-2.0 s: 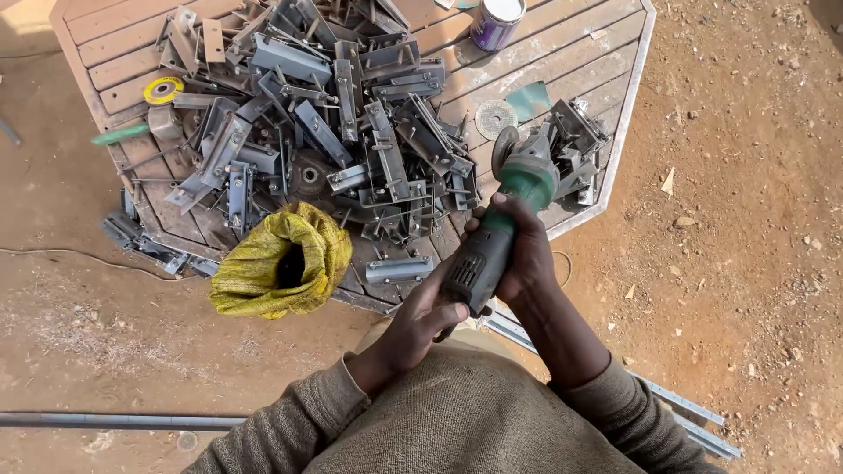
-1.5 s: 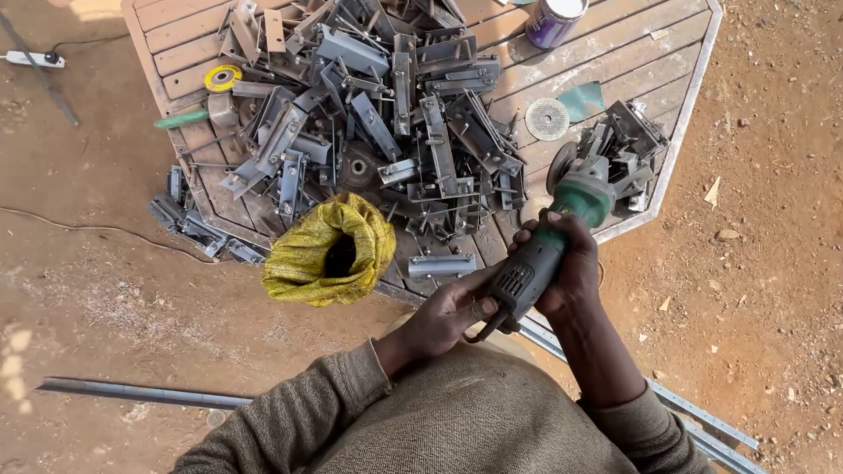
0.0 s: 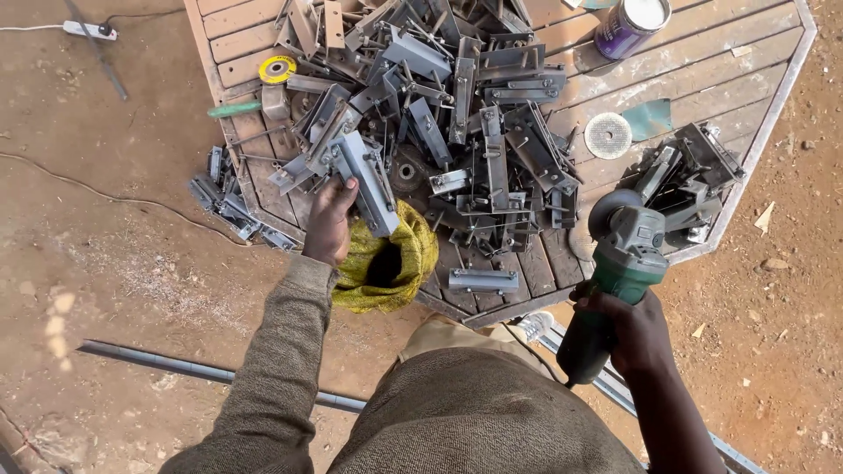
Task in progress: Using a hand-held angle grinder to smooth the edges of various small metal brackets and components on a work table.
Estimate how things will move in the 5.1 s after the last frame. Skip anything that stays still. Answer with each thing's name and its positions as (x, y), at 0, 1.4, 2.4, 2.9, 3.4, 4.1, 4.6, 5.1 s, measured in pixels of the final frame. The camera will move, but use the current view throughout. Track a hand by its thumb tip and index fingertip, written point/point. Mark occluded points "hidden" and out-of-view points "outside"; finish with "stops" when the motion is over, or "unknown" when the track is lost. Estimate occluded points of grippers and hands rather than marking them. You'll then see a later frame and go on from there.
green angle grinder: (616, 283) (608, 303) (619, 306) (616, 300) (611, 302) (618, 303) (616, 313) (633, 318)
grey metal bracket with welded strip: (365, 183) (528, 205) (518, 200) (504, 210) (518, 209) (524, 211) (528, 224) (510, 210)
left hand: (355, 177)/(357, 173) (540, 198)/(518, 179) (513, 165)/(508, 161) (484, 151)/(495, 170) (509, 149)/(511, 175) (514, 145)/(517, 177) (529, 158)/(525, 195) (479, 142)/(482, 172)
right hand: (573, 305)/(583, 284) (570, 328)/(590, 303) (579, 331)/(595, 311) (578, 335)/(585, 308) (576, 330)/(583, 302) (584, 334)/(588, 305) (577, 343)/(587, 316) (598, 352)/(603, 331)

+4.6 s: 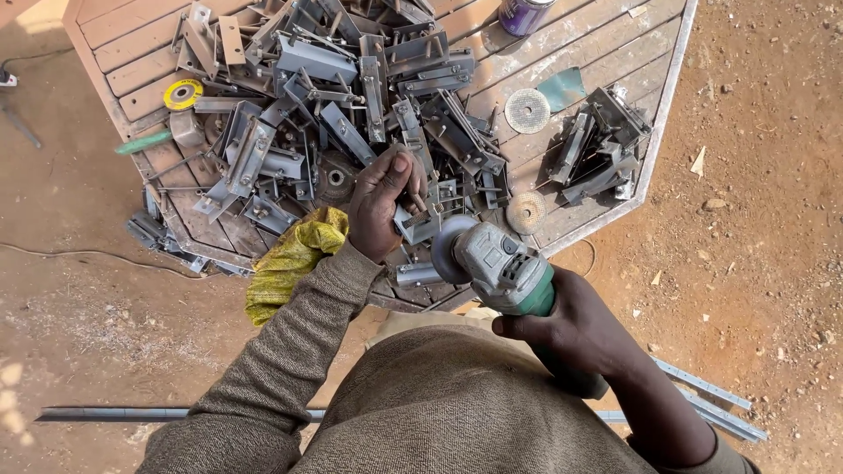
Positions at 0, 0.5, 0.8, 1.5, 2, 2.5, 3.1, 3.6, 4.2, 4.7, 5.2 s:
green angle grinder: (523, 288) (541, 289) (542, 292) (541, 291) (544, 292) (545, 290) (573, 295) (546, 283) (551, 291) (548, 278) (550, 273)
grey metal bracket with welded strip: (421, 219) (404, 207) (399, 204) (400, 200) (397, 203) (401, 205) (375, 148) (424, 204) (418, 183) (442, 150) (448, 145)
left hand: (404, 155)/(412, 191) (356, 146)/(366, 176) (335, 150)/(348, 181) (333, 155)/(344, 186) (330, 159)/(345, 188) (333, 159)/(349, 191) (325, 116)/(348, 106) (415, 146)/(402, 166) (385, 140)/(381, 148) (392, 132)/(397, 106) (394, 138)/(399, 101)
right hand: (488, 324)/(501, 295) (512, 328)/(519, 306) (517, 337)/(516, 312) (519, 345)/(513, 315) (520, 348)/(512, 317) (520, 346)/(512, 317) (555, 333)/(548, 302) (517, 313)/(536, 283) (518, 322)/(527, 303) (520, 314)/(523, 296) (526, 310)/(523, 288)

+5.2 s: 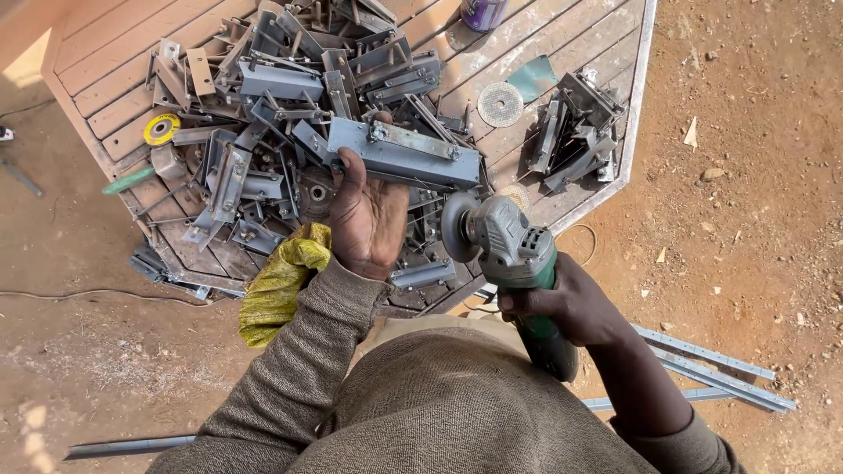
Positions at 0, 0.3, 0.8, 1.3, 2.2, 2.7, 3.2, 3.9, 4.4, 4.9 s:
green angle grinder: (524, 267) (526, 268) (531, 268) (522, 272) (535, 291) (552, 292) (519, 284) (518, 296) (519, 303) (516, 306)
grey metal bracket with welded strip: (404, 153) (400, 141) (405, 150) (404, 153) (410, 154) (405, 192) (415, 204) (397, 204) (396, 226) (396, 215)
left hand: (348, 153)/(351, 116) (346, 144)/(347, 98) (359, 162)/(349, 111) (356, 166)/(344, 111) (363, 138)/(365, 118) (382, 159)/(357, 171) (401, 169)/(374, 175) (375, 183)/(362, 198) (373, 196)/(365, 215) (368, 187)/(359, 204)
right hand: (504, 307)/(501, 285) (507, 312)/(503, 285) (510, 309)/(502, 283) (502, 315)/(496, 291) (510, 331)/(508, 308) (522, 330)/(524, 309) (491, 317)/(516, 283) (480, 330)/(509, 303) (486, 329)/(514, 305) (487, 333)/(518, 307)

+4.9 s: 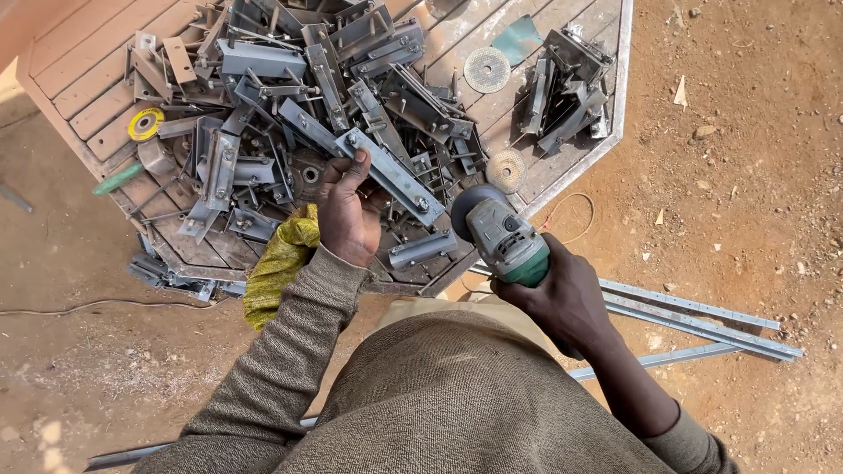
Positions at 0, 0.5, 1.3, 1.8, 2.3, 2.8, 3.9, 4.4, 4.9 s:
green angle grinder: (519, 255) (516, 260) (535, 237) (525, 238) (525, 244) (520, 243) (511, 244) (512, 248) (521, 250)
grey metal bracket with welded strip: (391, 176) (402, 162) (399, 155) (394, 154) (384, 143) (380, 149) (380, 146) (381, 148) (377, 169)
left hand: (360, 148)/(352, 168) (371, 138)/(363, 156) (365, 133)/(361, 146) (357, 128)/(358, 130) (341, 122)/(350, 101) (339, 131)/(334, 113) (344, 134)/(339, 118) (347, 137)/(343, 119) (335, 150)/(334, 134)
right hand: (493, 284)/(521, 258) (492, 289)/(519, 256) (500, 266)/(513, 244) (502, 276)/(505, 257) (500, 284)/(501, 253) (492, 277)/(501, 252) (478, 280)/(494, 250) (478, 284)/(497, 255) (488, 279)/(503, 263)

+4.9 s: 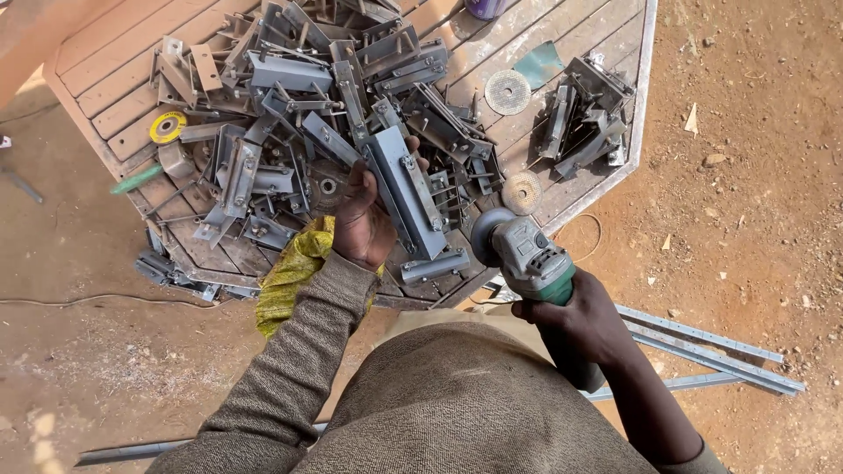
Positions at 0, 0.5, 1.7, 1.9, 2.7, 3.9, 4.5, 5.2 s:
green angle grinder: (544, 280) (557, 294) (224, 380) (133, 359) (76, 282) (151, 356) (315, 404) (377, 342)
grey metal bracket with welded strip: (407, 194) (419, 256) (190, 394) (137, 359) (133, 272) hidden hidden hidden
grey metal bracket with bolts: (241, 178) (241, 178) (241, 178) (241, 178) (241, 178) (241, 178) (241, 178) (270, 140)
left hand: (367, 173)/(368, 157) (385, 235)/(386, 229) (157, 396)/(166, 388) (122, 365)/(113, 360) (173, 279)/(162, 277) (205, 257)/(189, 238) (223, 249)/(226, 223) (285, 192)/(290, 165)
right hand: (510, 308)/(525, 291) (527, 325)/(531, 310) (216, 402)/(212, 380) (120, 385)/(136, 356) (63, 296)/(83, 282) (121, 385)/(149, 354) (280, 430)/(301, 398) (347, 366)/(360, 350)

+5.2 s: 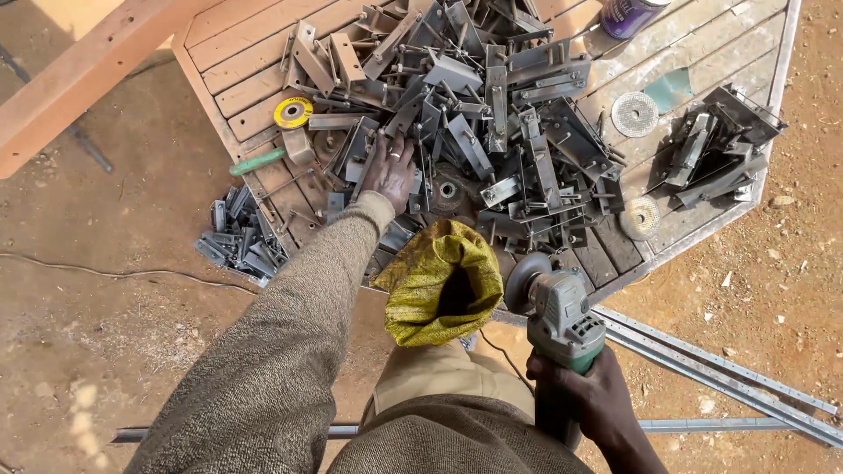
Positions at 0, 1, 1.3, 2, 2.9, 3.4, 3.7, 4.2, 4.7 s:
green angle grinder: (565, 348) (691, 348) (793, 368) (840, 380) (789, 359) (783, 361) (786, 353) (793, 346) (775, 347)
grey metal bracket with bolts: (399, 129) (519, 214) (625, 270) (779, 337) (777, 297) (752, 284) (752, 284) (752, 269) (661, 216)
left hand: (407, 183)/(413, 156) (529, 224)/(519, 216) (626, 266)/(543, 240) (743, 275)/(702, 256) (721, 271)/(697, 258) (697, 242)/(673, 259) (706, 234)/(681, 252) (679, 209)/(655, 231) (614, 136)/(576, 135)
right hand: (534, 369)/(537, 354) (662, 359)/(658, 342) (761, 384)/(758, 367) (797, 403)/(795, 376) (746, 386)/(751, 357) (757, 404)/(744, 368) (761, 397)/(744, 362) (764, 389)/(745, 355) (751, 393)/(737, 348)

